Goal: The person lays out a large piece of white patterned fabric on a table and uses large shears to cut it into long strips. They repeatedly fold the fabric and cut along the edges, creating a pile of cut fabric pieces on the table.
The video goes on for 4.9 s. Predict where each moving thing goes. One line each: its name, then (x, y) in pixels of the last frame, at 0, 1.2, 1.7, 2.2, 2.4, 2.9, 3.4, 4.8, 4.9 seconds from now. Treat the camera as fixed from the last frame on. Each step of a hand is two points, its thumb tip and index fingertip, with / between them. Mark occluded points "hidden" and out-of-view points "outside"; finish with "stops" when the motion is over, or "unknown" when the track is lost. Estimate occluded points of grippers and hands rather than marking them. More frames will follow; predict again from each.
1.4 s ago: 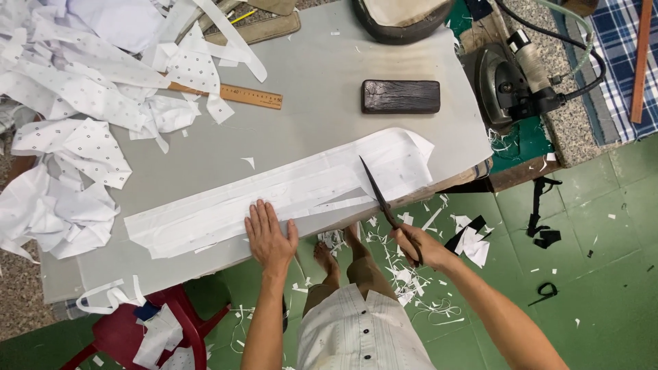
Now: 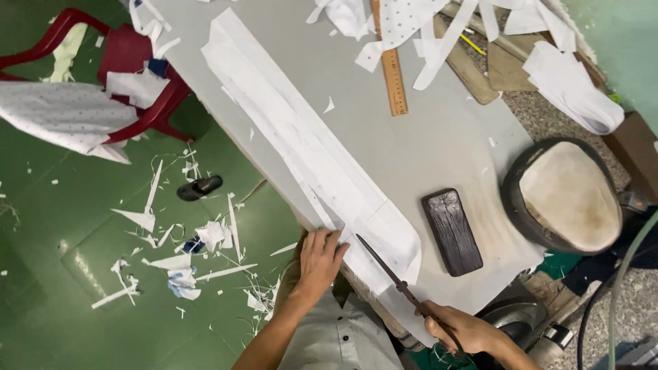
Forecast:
large black shears: (403, 287) (383, 258) (375, 251) (396, 276) (390, 271) (372, 249) (355, 229) (295, 160) (292, 153)
left hand: (348, 243)/(339, 233) (346, 235)/(343, 236) (343, 239)/(339, 235) (349, 218)/(334, 213) (338, 211)/(336, 213) (336, 217)/(334, 214) (333, 216)/(331, 217) (328, 218)/(327, 215) (329, 218)/(326, 215)
right hand: (423, 317)/(411, 321) (402, 286)/(395, 291) (391, 280)/(385, 283) (418, 306)/(405, 305) (412, 300)/(400, 302) (387, 278)/(387, 286) (368, 255)/(371, 265) (303, 178)/(312, 195) (300, 170)/(306, 188)

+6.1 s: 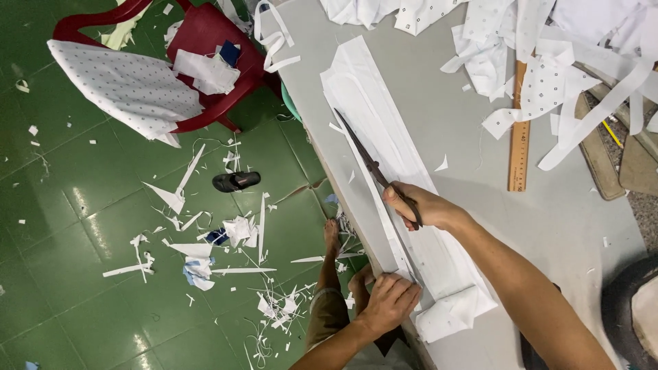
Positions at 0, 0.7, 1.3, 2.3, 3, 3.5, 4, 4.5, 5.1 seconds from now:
large black shears: (373, 166) (360, 151) (503, 351) (518, 360) (517, 356) (520, 357) (507, 348) (488, 328) (478, 304)
squarish white fabric piece: (450, 313) (450, 313) (450, 313) (460, 302) (458, 301) (466, 332) (457, 330) stops
left hand: (418, 287)/(416, 287) (418, 289)/(414, 289) (405, 304)/(400, 282) (454, 318)/(441, 281) (454, 321)/(451, 289) (466, 340)/(462, 317) (450, 315)/(439, 280) stops
right hand: (384, 188)/(392, 207) (365, 168)/(379, 190) outside outside outside outside outside outside/(491, 356) (496, 349)/(483, 345)

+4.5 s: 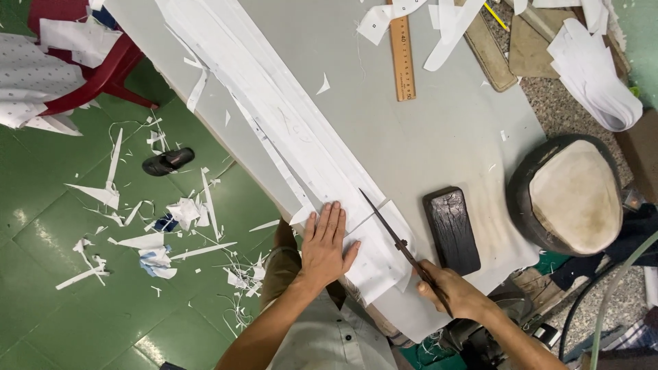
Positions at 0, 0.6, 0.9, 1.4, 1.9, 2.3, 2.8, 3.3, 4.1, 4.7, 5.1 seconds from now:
large black shears: (402, 246) (385, 224) (371, 204) (357, 185) (339, 163) (328, 148) (308, 123) (289, 97) (260, 57) (226, 19) (220, 73)
left hand: (361, 240)/(344, 209) (359, 240)/(343, 209) (357, 240)/(342, 210) (304, 168)/(276, 136) (302, 164)/(274, 131) (302, 163)/(274, 129) (248, 95)/(209, 60) (239, 74)/(199, 39) (236, 69)/(189, 32) (192, 77)/(168, 28) outside
right hand: (419, 287)/(411, 271) (399, 262)/(397, 262) (382, 233)/(387, 229) (367, 213)/(376, 207) (344, 187)/(355, 198) (333, 168)/(346, 188) (312, 141)/(327, 164) (289, 111)/(309, 141) (258, 75)/(281, 105) (224, 44)/(252, 72) (203, 108)/(226, 139)

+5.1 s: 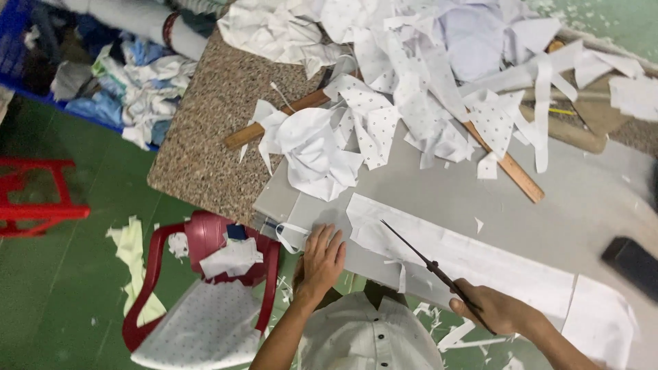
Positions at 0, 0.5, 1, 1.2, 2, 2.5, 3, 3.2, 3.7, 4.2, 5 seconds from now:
large black shears: (433, 267) (350, 303) (336, 268) (337, 265) (521, 345) (573, 274) (572, 220) (568, 230) stops
white fabric strip with tapered end: hidden hidden hidden hidden hidden hidden hidden hidden (447, 204) (467, 210) (462, 197)
left hand: (344, 241)/(340, 232) (342, 231)/(346, 209) (339, 233)/(343, 210) (339, 233)/(343, 210) (396, 229)/(396, 216) (349, 207)/(348, 209) (379, 288)/(371, 277) (445, 285)/(440, 260) (437, 213)/(428, 183) (424, 295)/(402, 270) (483, 348)/(484, 336)
right hand: (449, 301)/(461, 308) (351, 337)/(343, 353) (321, 293)/(314, 288) (326, 292)/(317, 287) outside/(483, 353) (580, 297)/(542, 296) (554, 247)/(581, 240) (558, 268)/(585, 258) (499, 324)/(526, 316) (520, 289)/(528, 275) (576, 301)/(588, 289)

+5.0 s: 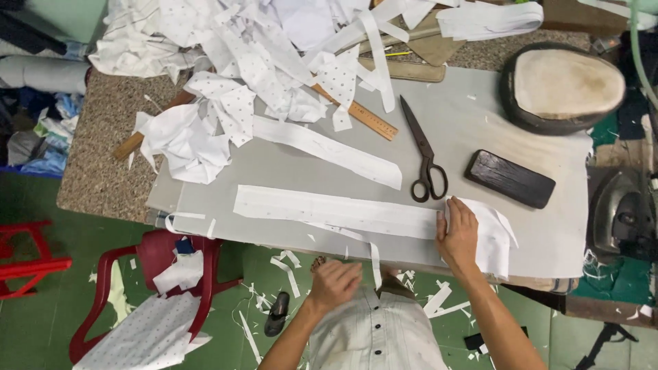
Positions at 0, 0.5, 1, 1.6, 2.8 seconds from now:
large black shears: (425, 153) (424, 154) (427, 149) (392, 181) (386, 239)
long white fabric panel: (337, 212) (331, 211) (319, 203) (302, 208) (288, 205)
left hand: (362, 277)/(363, 267) (438, 238)/(430, 231) (339, 206)/(339, 204) (223, 201)/(250, 208) (340, 218)/(327, 201)
right hand: (441, 214)/(448, 201) (430, 185)/(434, 170) (426, 188)/(435, 158) (396, 223)/(405, 203) (402, 272)/(408, 273)

